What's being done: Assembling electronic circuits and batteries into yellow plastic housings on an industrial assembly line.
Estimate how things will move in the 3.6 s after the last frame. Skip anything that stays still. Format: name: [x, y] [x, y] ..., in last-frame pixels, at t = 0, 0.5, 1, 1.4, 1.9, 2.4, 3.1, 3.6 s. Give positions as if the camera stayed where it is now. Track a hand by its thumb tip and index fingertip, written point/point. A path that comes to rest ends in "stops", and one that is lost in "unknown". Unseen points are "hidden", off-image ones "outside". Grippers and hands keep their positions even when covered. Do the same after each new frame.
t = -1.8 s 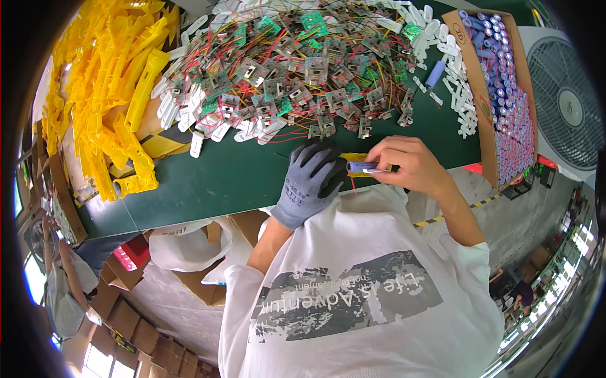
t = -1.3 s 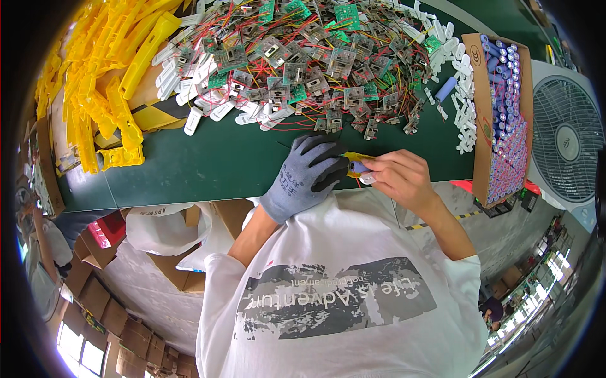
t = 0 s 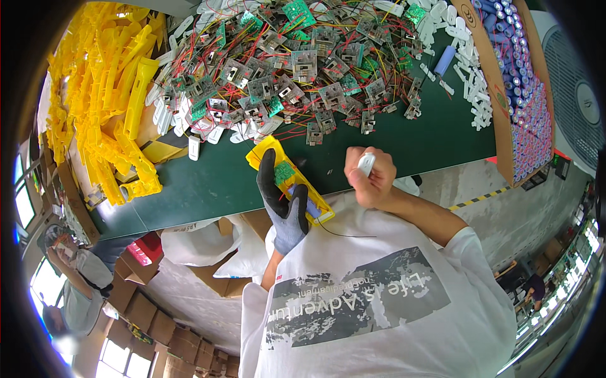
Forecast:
yellow plastic housing: [289, 180] [316, 182] [318, 177] [318, 176] [316, 176] [318, 171] [322, 168] [321, 165]
purple cylindrical battery: [308, 205] [325, 214] [325, 211] [325, 208] [330, 208] hidden hidden hidden
white plastic switch cover: [365, 164] [376, 205] [358, 169] [357, 175] [342, 169] [332, 160] stops
green circuit board with wires: [283, 173] [313, 178] [322, 172] [325, 173] [317, 176] [319, 169] [322, 170] [332, 164]
left hand: [302, 189]/[269, 155] [321, 187]/[317, 165] [330, 179]/[323, 155] [331, 183]/[325, 156] [319, 184]/[308, 156] [324, 174]/[313, 153] [326, 175]/[315, 156] [328, 178]/[324, 151]
right hand: [345, 170]/[356, 175] [367, 205]/[369, 203] [348, 173]/[342, 172] [346, 179]/[348, 183] [333, 183]/[334, 165] [335, 173]/[330, 145] [338, 175]/[334, 150] [340, 166]/[333, 146]

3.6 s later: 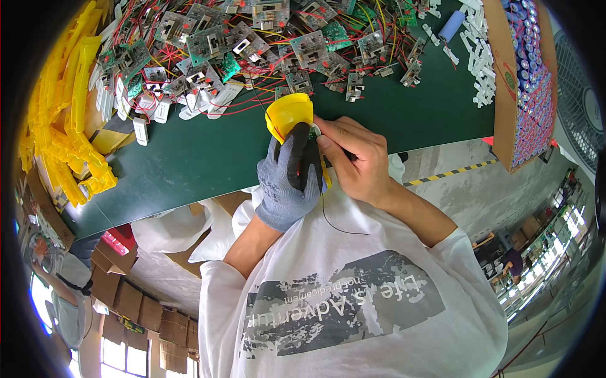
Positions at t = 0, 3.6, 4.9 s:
left hand: [307, 152]/[302, 120] [82, 58]/[69, 66] [201, 141]/[197, 61]
right hand: [323, 139]/[314, 115] outside [458, 46]/[468, 38]

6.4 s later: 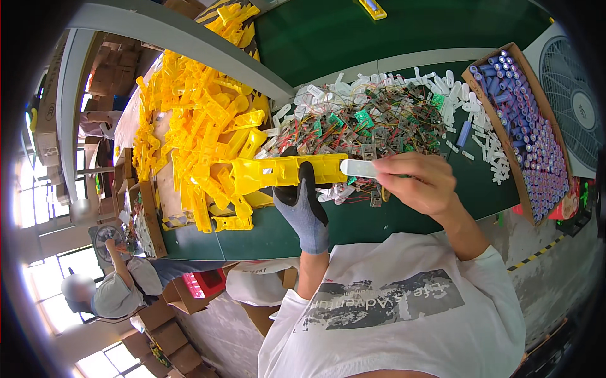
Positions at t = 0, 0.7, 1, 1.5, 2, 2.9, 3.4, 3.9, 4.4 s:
yellow plastic housing: [290, 171] [316, 180] [324, 170] [255, 167] [282, 160] [364, 176] [364, 177] [369, 177] [375, 176]
green circuit board with wires: hidden hidden hidden [372, 184] [370, 180] [368, 167] [367, 167] [366, 166] [377, 168]
left hand: [300, 167]/[291, 158] [336, 187]/[315, 176] [343, 178]/[328, 163] [278, 175]/[241, 171] [295, 170]/[270, 146] [352, 181]/[351, 161] [350, 182]/[350, 164] [356, 180]/[348, 161] [364, 184]/[355, 159]
right hand: [386, 181]/[391, 178] [363, 184]/[365, 171] [367, 177]/[365, 161] [370, 189]/[374, 183] [383, 188]/[368, 169] [377, 153]/[384, 167] [375, 153]/[384, 168] [377, 160]/[387, 171] [386, 166]/[388, 167]

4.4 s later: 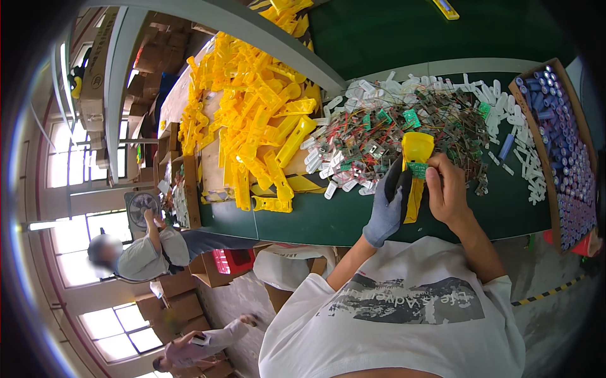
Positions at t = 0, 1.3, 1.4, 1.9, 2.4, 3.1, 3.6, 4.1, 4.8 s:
yellow plastic housing: [416, 177] [423, 186] [424, 187] [414, 168] [423, 203] [432, 220] [437, 219] [436, 227] [440, 219]
green circuit board with wires: [418, 169] [426, 176] [427, 177] [404, 156] hidden hidden hidden hidden hidden
left hand: [404, 183]/[398, 158] [415, 182]/[415, 169] [414, 183]/[411, 169] [401, 168]/[398, 152] [420, 216]/[432, 200] [416, 227]/[421, 220] [422, 228]/[426, 220] [421, 234]/[426, 227] [429, 228]/[434, 219]
right hand: [427, 167]/[429, 169] [436, 178]/[438, 187] [438, 180]/[439, 189] [426, 196]/[437, 169] [433, 222]/[435, 193] [450, 236]/[447, 213] [459, 229]/[449, 205] [463, 239]/[447, 216] [505, 155]/[513, 145]

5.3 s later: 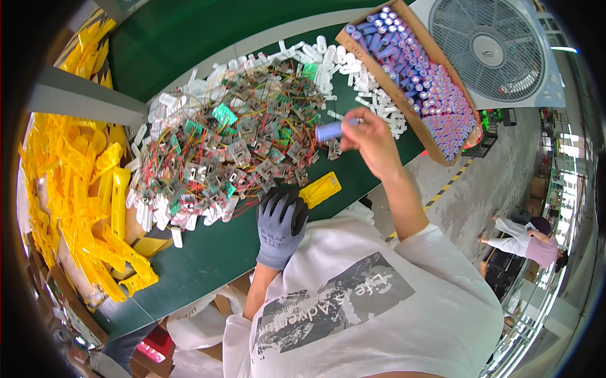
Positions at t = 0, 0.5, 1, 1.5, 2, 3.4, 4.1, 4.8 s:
yellow plastic housing: [307, 197] [305, 195] [303, 198] [305, 198] [310, 193] [295, 189] stops
purple cylindrical battery: [331, 131] [319, 194] [314, 197] [311, 199] [314, 192] [300, 184] [296, 180] [294, 182]
left hand: [302, 210]/[299, 201] [300, 212]/[299, 201] [299, 214]/[300, 201] [301, 217]/[299, 197] [298, 207]/[298, 190] [285, 180]/[280, 167] [297, 159]/[295, 144] [288, 194]/[280, 178]
right hand: [342, 129]/[340, 122] [321, 192]/[325, 183] [315, 195]/[320, 188] [324, 195]/[324, 190] [360, 127]/[366, 126] [315, 173]/[310, 166] [342, 141]/[339, 139] [316, 174]/[316, 168]

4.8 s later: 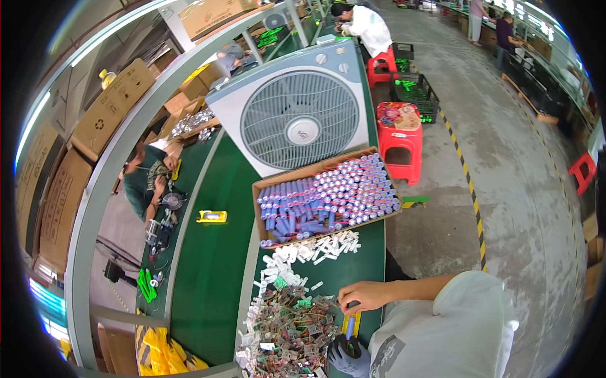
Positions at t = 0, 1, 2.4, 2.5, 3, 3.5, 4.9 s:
yellow plastic housing: [349, 331] [355, 329] [326, 352] [331, 354] [347, 354] [351, 347] [367, 320]
green circuit board with wires: hidden hidden [318, 351] [321, 354] [339, 356] hidden [365, 319]
purple cylindrical battery: [350, 327] [357, 325] [347, 361] [351, 360] [363, 357] hidden hidden
left hand: [353, 336]/[339, 334] [360, 337]/[348, 334] [332, 354]/[304, 352] [335, 354]/[306, 351] [337, 355]/[325, 353] [345, 349]/[332, 347] [367, 318]/[358, 311]
right hand: [350, 315]/[348, 311] [371, 284]/[368, 288] [366, 365]/[348, 349] [369, 358]/[355, 348] [387, 342]/[386, 340] [294, 278]/[296, 267] [388, 320]/[385, 322]

